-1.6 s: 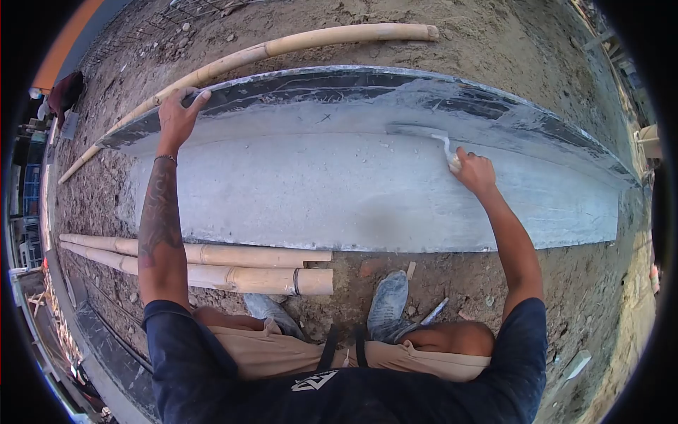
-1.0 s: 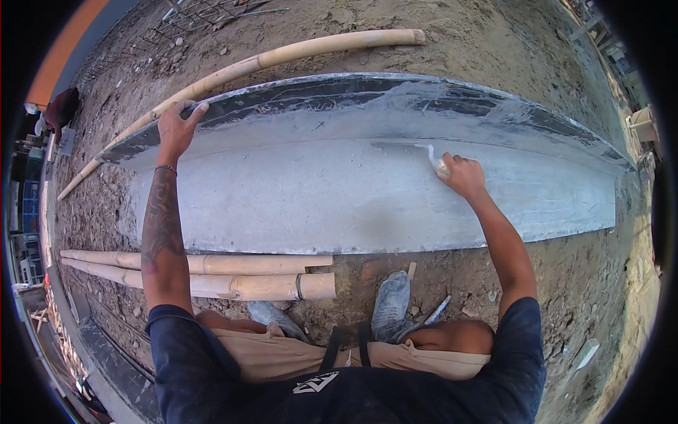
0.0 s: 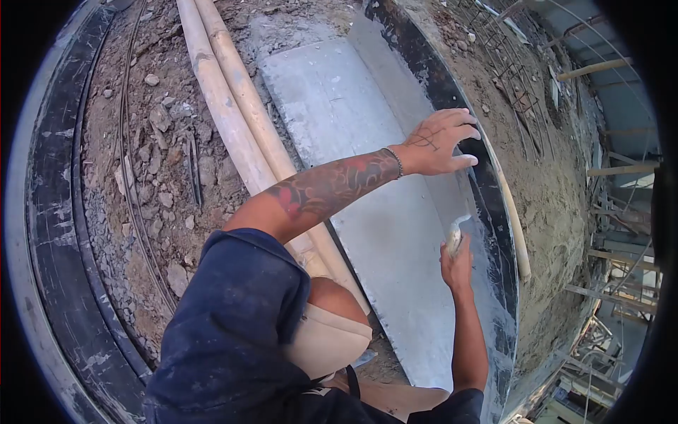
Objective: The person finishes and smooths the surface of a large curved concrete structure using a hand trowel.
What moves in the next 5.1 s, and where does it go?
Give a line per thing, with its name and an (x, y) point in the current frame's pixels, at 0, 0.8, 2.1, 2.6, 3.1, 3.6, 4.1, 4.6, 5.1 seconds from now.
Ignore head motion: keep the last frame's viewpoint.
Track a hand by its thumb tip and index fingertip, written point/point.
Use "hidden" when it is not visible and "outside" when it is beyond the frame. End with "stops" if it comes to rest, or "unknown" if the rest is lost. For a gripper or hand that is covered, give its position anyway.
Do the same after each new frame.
steel hand trowel with wooden handle: (459, 223) (406, 102) (374, 82) (373, 71) (363, 47) (371, 30) (399, 112) (403, 127) (405, 116)
left hand: (470, 161)/(473, 136) (318, 141)/(290, 103) (318, 144)/(291, 104) stops
right hand: (445, 243)/(457, 234) (388, 118)/(402, 125) (356, 96)/(361, 101) (355, 74)/(358, 81) (348, 55)/(350, 63) (358, 40)/(359, 48) (384, 127)/(387, 136) (383, 140)/(385, 149) (387, 130)/(389, 140)

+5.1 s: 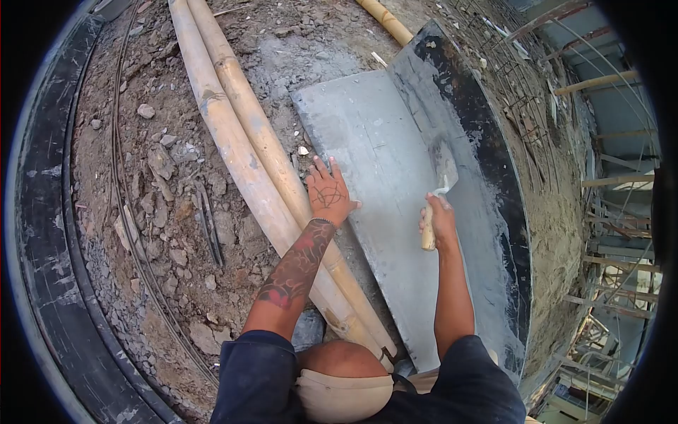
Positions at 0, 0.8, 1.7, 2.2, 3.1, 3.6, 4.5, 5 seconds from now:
steel hand trowel with wooden handle: (445, 179) (410, 104) (460, 275) (465, 260) (449, 197) (467, 237) (472, 180) (486, 237)
right hand: (428, 194)/(428, 203) (393, 112)/(391, 121) (442, 287)/(441, 293) (446, 276)/(445, 280) (432, 210)/(433, 216) (451, 253)/(449, 258) (457, 200)/(453, 203) (471, 252)/(468, 256)

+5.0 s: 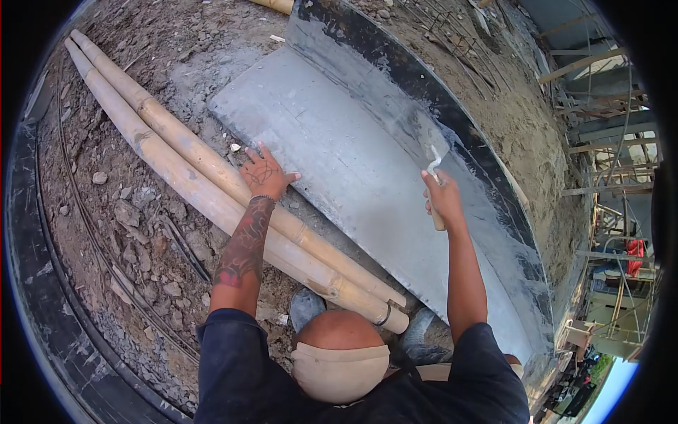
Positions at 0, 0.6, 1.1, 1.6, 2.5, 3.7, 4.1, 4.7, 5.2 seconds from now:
steel hand trowel with wooden handle: (435, 152) (459, 191) (373, 120) (459, 222) (383, 121) (313, 55) (432, 168) (483, 259) (459, 214)
left hand: (298, 176)/(258, 143) (299, 178)/(259, 143) (298, 179)/(258, 144) (296, 178)/(258, 143) (296, 178)/(258, 142) (297, 177)/(257, 141) (295, 177)/(257, 142) (307, 200)/(272, 163) (309, 199)/(274, 165)
right hand: (424, 171)/(427, 178) (446, 214)/(447, 221) (361, 138)/(366, 143) (449, 242)/(452, 246) (376, 142)/(385, 142) (304, 71)/(316, 84) (429, 190)/(436, 197) (476, 279)/(479, 279) (453, 233)/(456, 239)

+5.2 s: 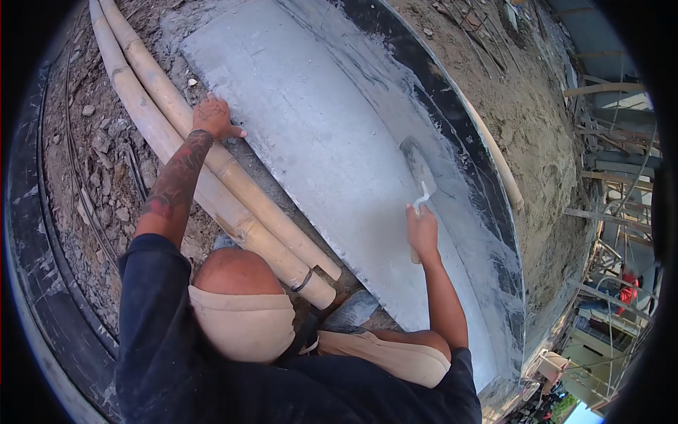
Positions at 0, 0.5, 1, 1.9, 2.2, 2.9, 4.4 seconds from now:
steel hand trowel with wooden handle: (423, 183) (431, 213) (430, 195) (434, 214) (425, 188) (402, 147) (445, 203)
left hand: (245, 135)/(219, 98) (242, 135)/(216, 97) (242, 133)/(219, 101) (243, 136)/(222, 112) (240, 132)/(216, 105) (242, 133)/(219, 107) (242, 134)/(222, 104)
right hand: (410, 205)/(415, 214) (415, 231)/(416, 244) (418, 220)/(420, 231) (422, 238)/(424, 248) (412, 213)/(417, 220) (389, 173)/(393, 183) (429, 222)/(427, 236)

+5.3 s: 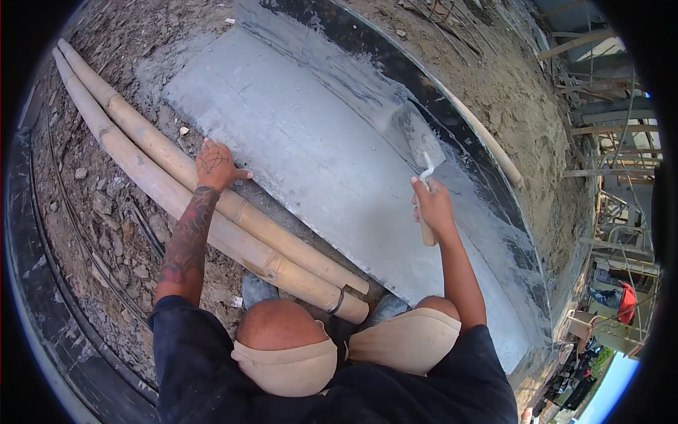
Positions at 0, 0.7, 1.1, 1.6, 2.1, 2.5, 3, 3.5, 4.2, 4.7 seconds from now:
steel hand trowel with wooden handle: (426, 154) (384, 86) (461, 216) (427, 164) (488, 246) (462, 196) (470, 204) (471, 208) (442, 254) (478, 277)
left hand: (249, 177)/(217, 145) (250, 175)/(220, 145) (251, 177)/(215, 141) (249, 176)/(224, 152) (247, 176)/(219, 148) (479, 139)/(488, 97) (485, 131)/(466, 119) (487, 139)/(468, 120) (468, 163)/(486, 143) (475, 163)/(479, 135)
right hand: (413, 180)/(415, 193) (368, 115)/(373, 132) (447, 239)/(447, 250) (418, 190)/(419, 195) (481, 269)/(479, 280) (453, 222)/(449, 228) (461, 229)/(458, 237) (458, 233)/(457, 242) (426, 279)/(423, 273) (462, 309)/(466, 302)

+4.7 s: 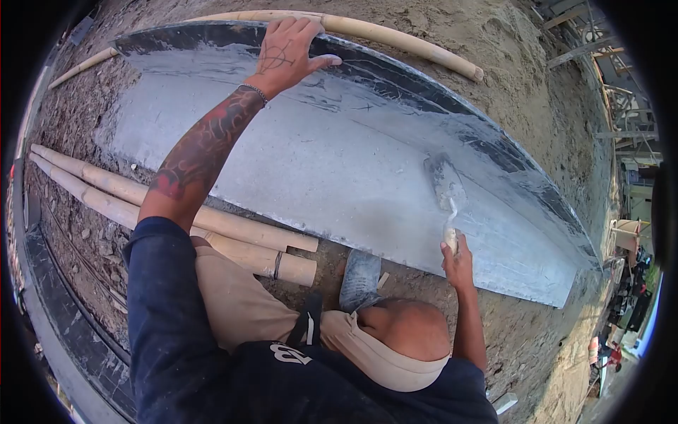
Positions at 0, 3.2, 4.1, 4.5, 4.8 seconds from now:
steel hand trowel with wooden handle: (450, 198) (442, 168) (426, 170) (389, 142) (395, 142)
right hand: (441, 245)/(447, 234) (436, 198)/(448, 195) (428, 211)/(441, 208) (401, 191)/(413, 187) (397, 187)/(410, 184)

